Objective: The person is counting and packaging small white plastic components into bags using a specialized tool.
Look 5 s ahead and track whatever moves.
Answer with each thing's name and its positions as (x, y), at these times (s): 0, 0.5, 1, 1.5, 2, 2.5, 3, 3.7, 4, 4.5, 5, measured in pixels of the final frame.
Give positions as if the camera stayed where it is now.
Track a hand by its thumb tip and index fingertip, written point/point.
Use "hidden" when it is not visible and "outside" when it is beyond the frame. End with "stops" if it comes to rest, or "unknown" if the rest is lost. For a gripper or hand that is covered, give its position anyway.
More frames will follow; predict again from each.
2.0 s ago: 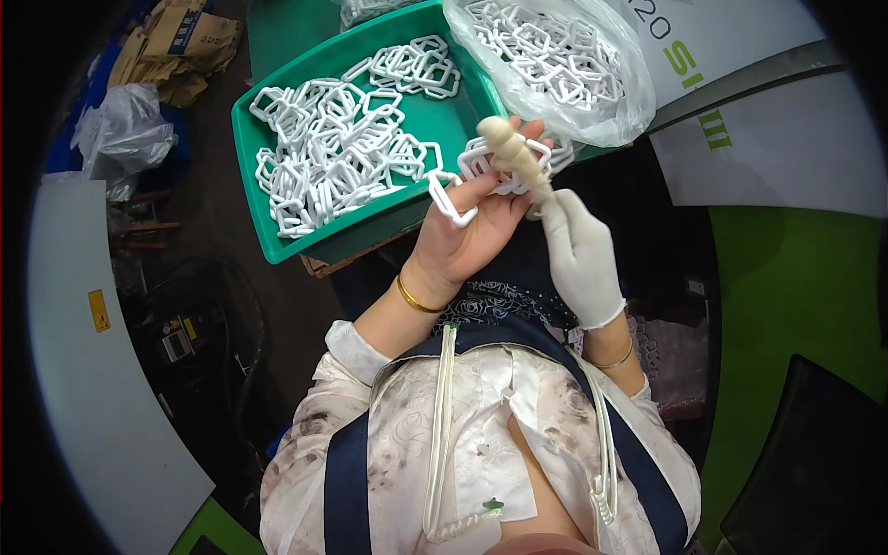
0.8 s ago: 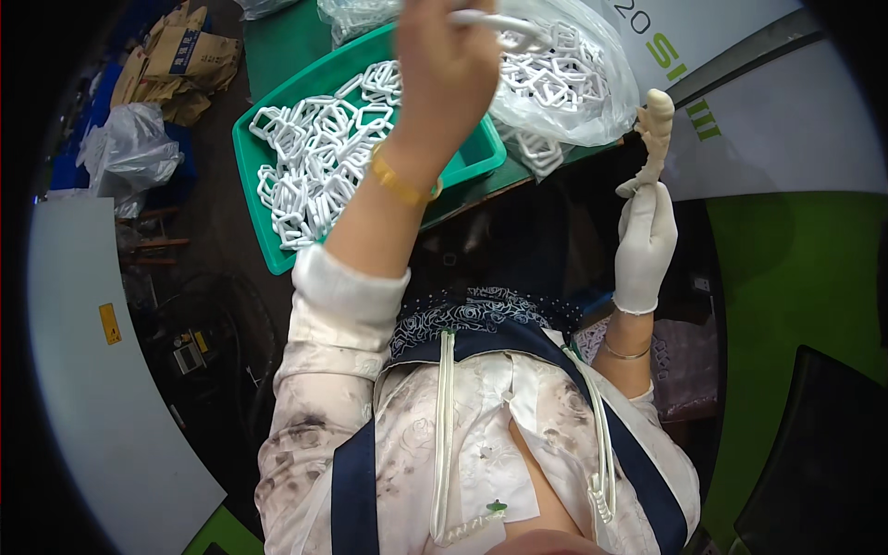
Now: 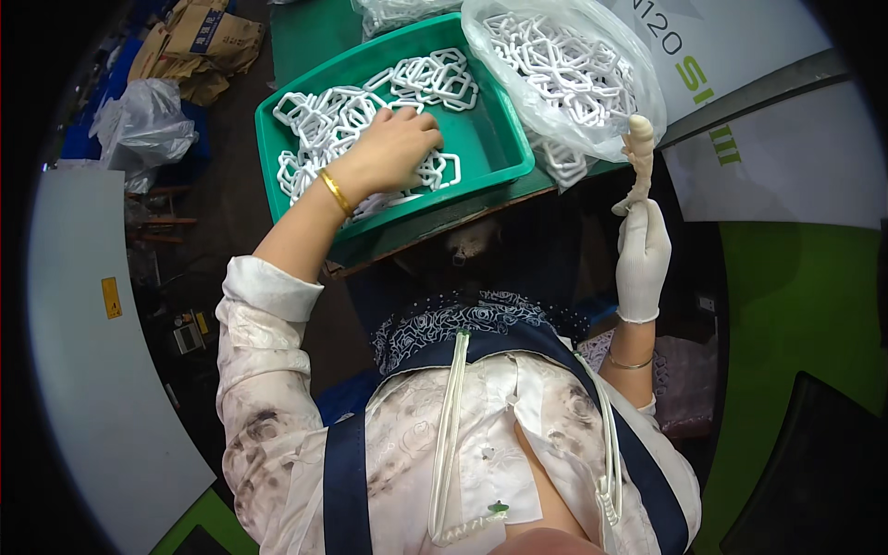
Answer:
cream tape-wrapped hand tool: (641, 166) (639, 167) (636, 168) (623, 167) (543, 161) (571, 151) (549, 161) (566, 154) (546, 172) (551, 171) (528, 187)
bunch of white plastic rings: (420, 164) (441, 127) (427, 100) (406, 134) (452, 130) (525, 176) (509, 186) (505, 196) (513, 193) (514, 190) (501, 184)
left hand: (419, 167)/(439, 140) (434, 127)/(443, 118) (418, 103)/(425, 92) (389, 128)/(400, 118) (433, 138)/(449, 113) (521, 174)/(535, 154) (510, 177)/(526, 150) (529, 185)/(558, 148) (532, 182)/(553, 146) (531, 188)/(546, 145) (503, 178)/(534, 135)
right hand: (639, 202)/(619, 211) (637, 203)/(617, 213) (632, 205)/(614, 213) (623, 203)/(604, 211) (557, 201)/(544, 205) (523, 206)/(543, 186) (533, 215)/(541, 202) (538, 206)/(544, 197) (521, 221)/(536, 209) (514, 226)/(534, 214) (556, 225)/(546, 234)

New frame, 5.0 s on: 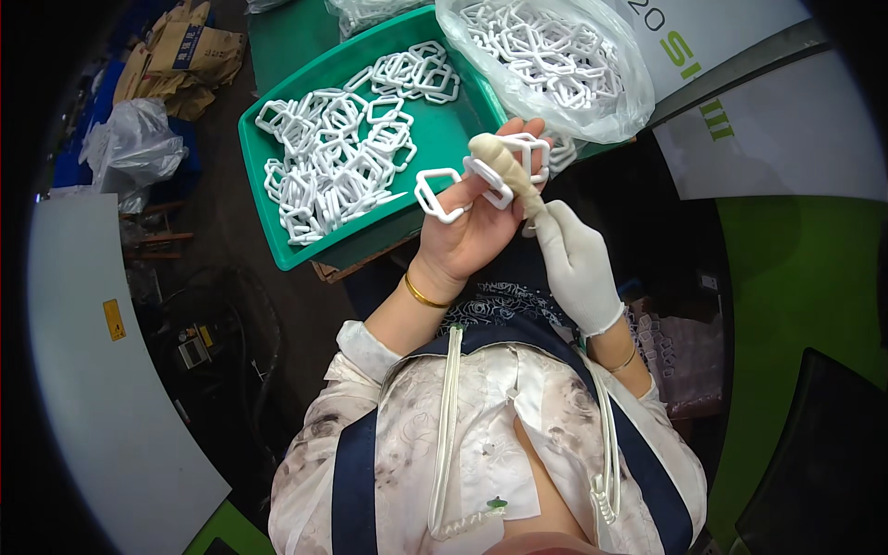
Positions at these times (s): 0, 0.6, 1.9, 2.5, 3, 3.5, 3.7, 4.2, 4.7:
cream tape-wrapped hand tool: (515, 178) (644, 151) (628, 162) (616, 158) (565, 74) (610, 86) (633, 97) (642, 84) (655, 79)
bunch of white plastic rings: (486, 176) (410, 74) hidden hidden hidden hidden hidden hidden hidden
left hand: (486, 170)/(517, 124) (414, 52)/(418, 1) (536, 24)/(542, 25) (540, 24)/(536, 19) (540, 59)/(520, 53) (511, 37)/(495, 32) (505, 35)/(486, 26) (566, 75)/(566, 58) (542, 54)/(548, 26)
right hand: (546, 214)/(537, 224) (638, 192)/(618, 197) (630, 199)/(611, 203) (620, 194)/(606, 195) (590, 122)/(582, 120) (610, 129)/(599, 130) (627, 138)/(624, 135) (614, 109)/(611, 110) (631, 104)/(626, 107)

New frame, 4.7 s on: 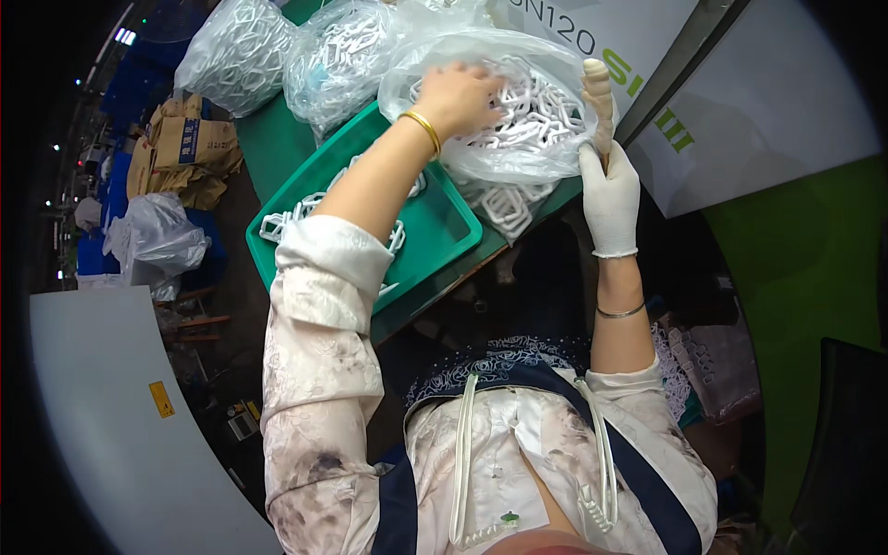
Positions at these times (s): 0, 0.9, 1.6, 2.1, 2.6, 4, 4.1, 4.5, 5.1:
cream tape-wrapped hand tool: (601, 110) (599, 113) (608, 133) (612, 133) (625, 133) (605, 173) (600, 178) (559, 171) (562, 176)
left hand: (497, 114)/(497, 83) (522, 165)/(526, 147) (441, 85)/(450, 81) (447, 78)/(442, 72) (463, 88)/(461, 92) (335, 216)/(330, 210) (323, 249)/(318, 243) (357, 268)/(374, 237) (339, 254)/(343, 241)
right hand: (583, 145)/(582, 146) (584, 150)/(585, 156) (596, 163)/(597, 170) (598, 164)/(599, 175) (606, 169)/(602, 174) (606, 213)/(588, 220) (599, 218)/(584, 225) (568, 213)/(554, 226) (570, 217)/(556, 228)

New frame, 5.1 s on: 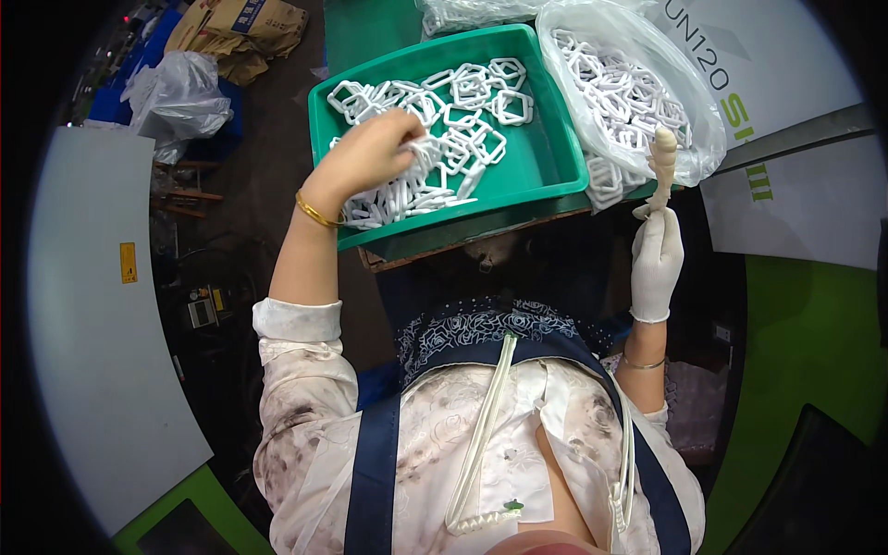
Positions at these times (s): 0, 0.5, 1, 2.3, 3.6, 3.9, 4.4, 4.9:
cream tape-wrapped hand tool: (663, 173) (661, 176) (651, 180) (595, 167) (571, 181) (586, 177) (617, 170) (599, 186)
bunch of white plastic rings: (423, 150) (481, 143) (472, 134) (565, 191) (556, 203) (559, 206) (557, 196) (541, 186)
left hand: (408, 150)/(416, 139) (471, 135)/(481, 120) (465, 142)/(472, 128) (555, 188)/(575, 152) (570, 191)/(585, 158) (575, 192)/(583, 158) (566, 186)/(583, 155) (542, 170)/(562, 142)
right hand: (656, 212)/(637, 215) (654, 214)/(636, 217) (645, 217)/(629, 220) (572, 218)/(588, 197) (555, 227)/(567, 206) (559, 228)/(570, 211) (579, 212)/(605, 200) (614, 221)/(601, 225)

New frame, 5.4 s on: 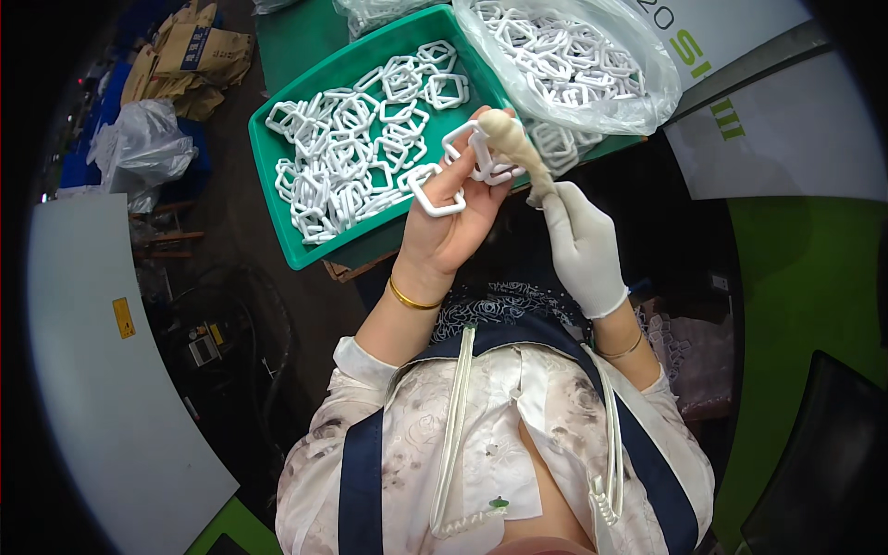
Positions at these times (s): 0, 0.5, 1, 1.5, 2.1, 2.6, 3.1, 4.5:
cream tape-wrapped hand tool: (524, 157) (667, 137) (660, 144) (640, 140) (631, 137) (626, 139) (620, 141) (494, 170)
bunch of white plastic rings: hidden hidden hidden (413, 83) (421, 84) (411, 81) (459, 121) (490, 146)
left hand: (464, 146)/(485, 113) outside (371, 115)/(372, 95) (422, 90)/(409, 64) (426, 85)/(422, 80) (400, 71)/(402, 61) (446, 112)/(457, 100) (486, 142)/(491, 112)
right hand: (555, 193)/(544, 195) (654, 177)/(634, 176) (651, 183)/(633, 184) (634, 178)/(614, 179) (628, 178)/(611, 178) unknown

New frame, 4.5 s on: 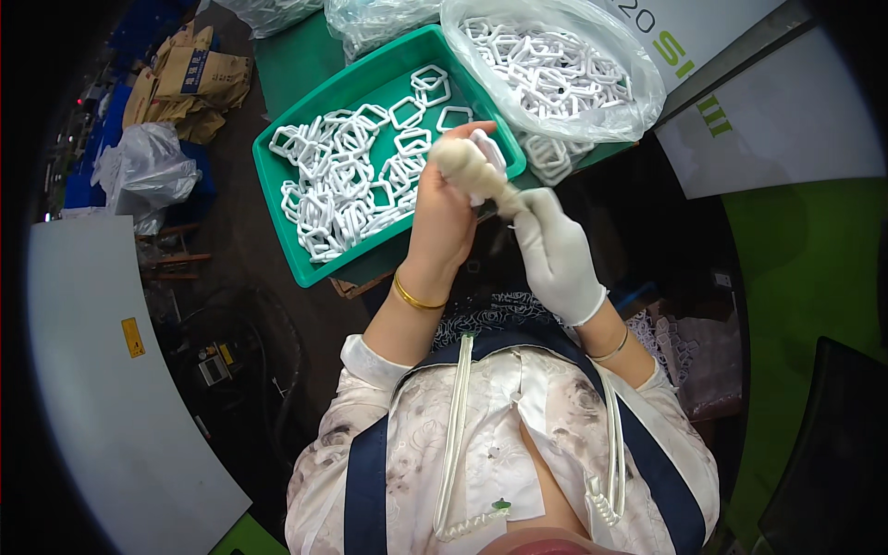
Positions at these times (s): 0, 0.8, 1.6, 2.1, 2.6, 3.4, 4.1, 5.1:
cream tape-wrapped hand tool: (488, 183) (509, 156) (570, 133) (502, 184) (522, 163) (667, 143) (655, 147) (635, 141)
bunch of white plastic rings: (484, 161) (489, 191) (489, 178) (471, 173) (460, 178) (412, 31) hidden hidden
left hand: (480, 156)/(484, 128) (496, 169)/(518, 143) (489, 176)/(501, 133) (468, 168)/(484, 128) (462, 170)/(478, 131) (473, 8)/outside (415, 74)/(414, 67) (426, 93)/(425, 85)
right hand: (518, 210)/(519, 202) (500, 207)/(512, 189) (534, 190)/(547, 182) (543, 213)/(535, 218) (548, 203)/(542, 209) (653, 184)/(635, 185) (645, 185)/(627, 190) (629, 183)/(612, 187)

